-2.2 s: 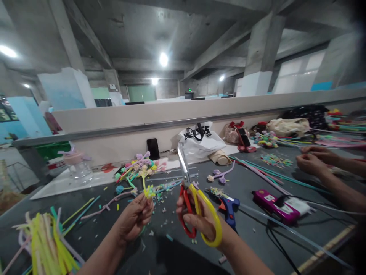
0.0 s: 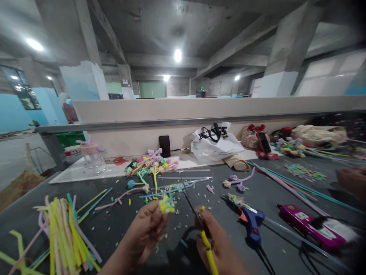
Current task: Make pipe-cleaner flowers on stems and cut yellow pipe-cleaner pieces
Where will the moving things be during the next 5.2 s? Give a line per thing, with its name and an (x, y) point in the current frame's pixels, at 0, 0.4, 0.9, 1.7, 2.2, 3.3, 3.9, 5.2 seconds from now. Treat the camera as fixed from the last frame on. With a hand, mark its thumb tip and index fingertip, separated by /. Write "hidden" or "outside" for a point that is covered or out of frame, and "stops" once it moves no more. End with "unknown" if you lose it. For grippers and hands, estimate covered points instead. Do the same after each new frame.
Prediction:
scissors with red and yellow handles: (204, 232) (196, 227) (193, 230) (193, 234) (194, 232) (193, 235) (194, 235) (193, 228)
yellow pipe-cleaner flower with green stem: (167, 205) (165, 198) (166, 205) (171, 205) (168, 198) (167, 202) (168, 203) (168, 209)
left hand: (164, 211)/(163, 224) (163, 204)/(162, 216) (166, 213)/(167, 223) (174, 216)/(175, 222) (168, 208)/(167, 209) (167, 209)/(167, 217) (167, 209)/(168, 218) (165, 217)/(168, 225)
right hand: (202, 240)/(192, 212) (202, 246)/(190, 213) (200, 250)/(187, 215) (199, 252)/(185, 219) (202, 250)/(187, 215) (202, 254)/(185, 219) (201, 248)/(187, 224) (199, 245)/(188, 219)

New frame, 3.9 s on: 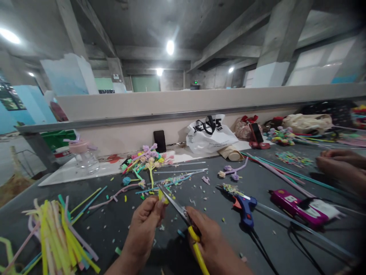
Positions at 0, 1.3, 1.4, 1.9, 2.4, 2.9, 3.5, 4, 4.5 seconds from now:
yellow pipe-cleaner flower with green stem: (163, 197) (164, 203) (165, 200) (161, 199) (161, 203) (161, 205) (160, 203) (162, 207) (164, 211)
left hand: (162, 203)/(163, 212) (161, 211)/(164, 219) (162, 211)/(164, 219) (159, 205)/(158, 211) (163, 210)/(159, 221) (163, 211)/(159, 222) (160, 212)/(158, 222) (164, 216)/(159, 225) (167, 216)/(163, 224)

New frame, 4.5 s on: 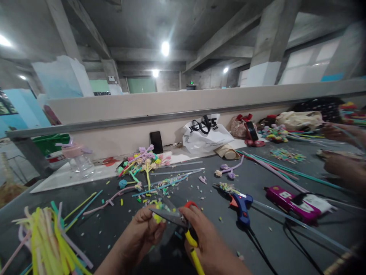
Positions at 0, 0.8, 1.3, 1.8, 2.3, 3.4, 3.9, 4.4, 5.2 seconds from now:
scissors with red and yellow handles: (187, 227) (186, 229) (186, 228) (195, 220) (187, 220) (188, 207) stops
yellow pipe-cleaner flower with green stem: (158, 212) (158, 214) (156, 215) (153, 203) (159, 204) (156, 196) (156, 198) stops
left hand: (162, 218)/(158, 227) (162, 227)/(157, 235) (161, 224)/(159, 231) (153, 211)/(152, 220) (159, 214)/(158, 226) (157, 201)/(158, 208) (157, 203)/(157, 212) (157, 202)/(158, 211) (160, 205)/(159, 212)
right hand: (196, 244)/(177, 211) (194, 247)/(175, 216) (194, 247)/(177, 220) (194, 232)/(181, 211) (196, 242)/(180, 208) (164, 193)/(164, 195) (161, 200)/(162, 203) (163, 202)/(165, 197) (165, 205)/(165, 203)

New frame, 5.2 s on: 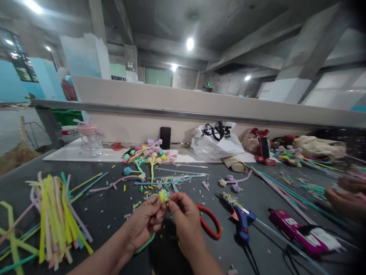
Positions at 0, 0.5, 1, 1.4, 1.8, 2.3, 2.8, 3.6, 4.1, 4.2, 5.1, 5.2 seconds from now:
yellow pipe-cleaner flower with green stem: (164, 196) (164, 199) (164, 200) (163, 205) (163, 204) (164, 206) (166, 201) (167, 211) (166, 208) (165, 206) (170, 199) (169, 200)
left hand: (164, 202)/(162, 207) (164, 204)/(161, 212) (165, 207)/(163, 213) (162, 209)/(159, 216) (162, 208)/(159, 214) (163, 208)/(160, 217) (165, 203)/(157, 215) (165, 212)/(161, 221) (163, 209)/(160, 220) (163, 207)/(160, 218) (169, 205)/(165, 217) (168, 206)/(163, 219)
right hand: (169, 203)/(169, 201) (170, 205)/(171, 205) (173, 204)/(171, 208) (170, 206)/(170, 213) (171, 207)/(169, 209) (172, 208)/(169, 212) (171, 208)/(171, 206) (176, 207)/(169, 204) (170, 212)/(169, 208) (167, 215)/(168, 207) (171, 205)/(171, 204) (170, 206)/(171, 205)

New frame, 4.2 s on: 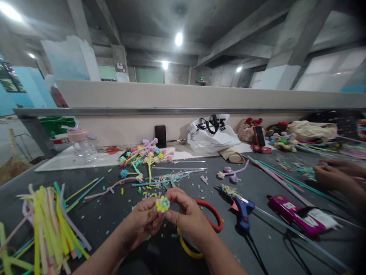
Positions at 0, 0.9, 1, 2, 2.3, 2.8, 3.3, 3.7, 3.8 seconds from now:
yellow pipe-cleaner flower with green stem: (162, 204) (167, 197) (167, 198) (165, 196) (169, 201) (166, 207) (167, 203) stops
left hand: (161, 206)/(159, 217) (167, 203)/(164, 215) (166, 204)/(162, 218) (164, 202)/(158, 215) (162, 211)/(165, 217) (164, 212)/(169, 214) (162, 215)/(167, 214) (165, 219)/(170, 215) (166, 219)/(170, 217)
right hand: (164, 213)/(165, 205) (168, 202)/(168, 202) (168, 204)/(168, 203) (164, 205)/(167, 195) (166, 209)/(166, 194) (172, 209)/(170, 204) (170, 208)/(170, 204) (170, 207)/(172, 205) (170, 208)/(172, 206)

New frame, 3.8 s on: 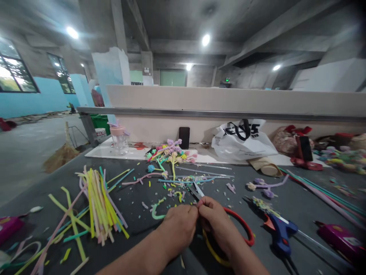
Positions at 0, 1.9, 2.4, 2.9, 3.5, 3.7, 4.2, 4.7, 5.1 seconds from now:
yellow pipe-cleaner flower with green stem: (196, 205) (196, 203) (193, 203) (192, 200) (185, 200) (186, 198) (186, 193) (193, 198) (196, 200)
left hand: (193, 221)/(197, 219) (191, 212)/(193, 208) (187, 211)/(190, 211) (184, 207)/(188, 213) (182, 207)/(182, 211) (184, 206)/(183, 213) (185, 198)/(182, 208) (188, 204)/(187, 214) (189, 207)/(191, 214)
right hand: (199, 210)/(201, 208) (208, 201)/(207, 190) unknown

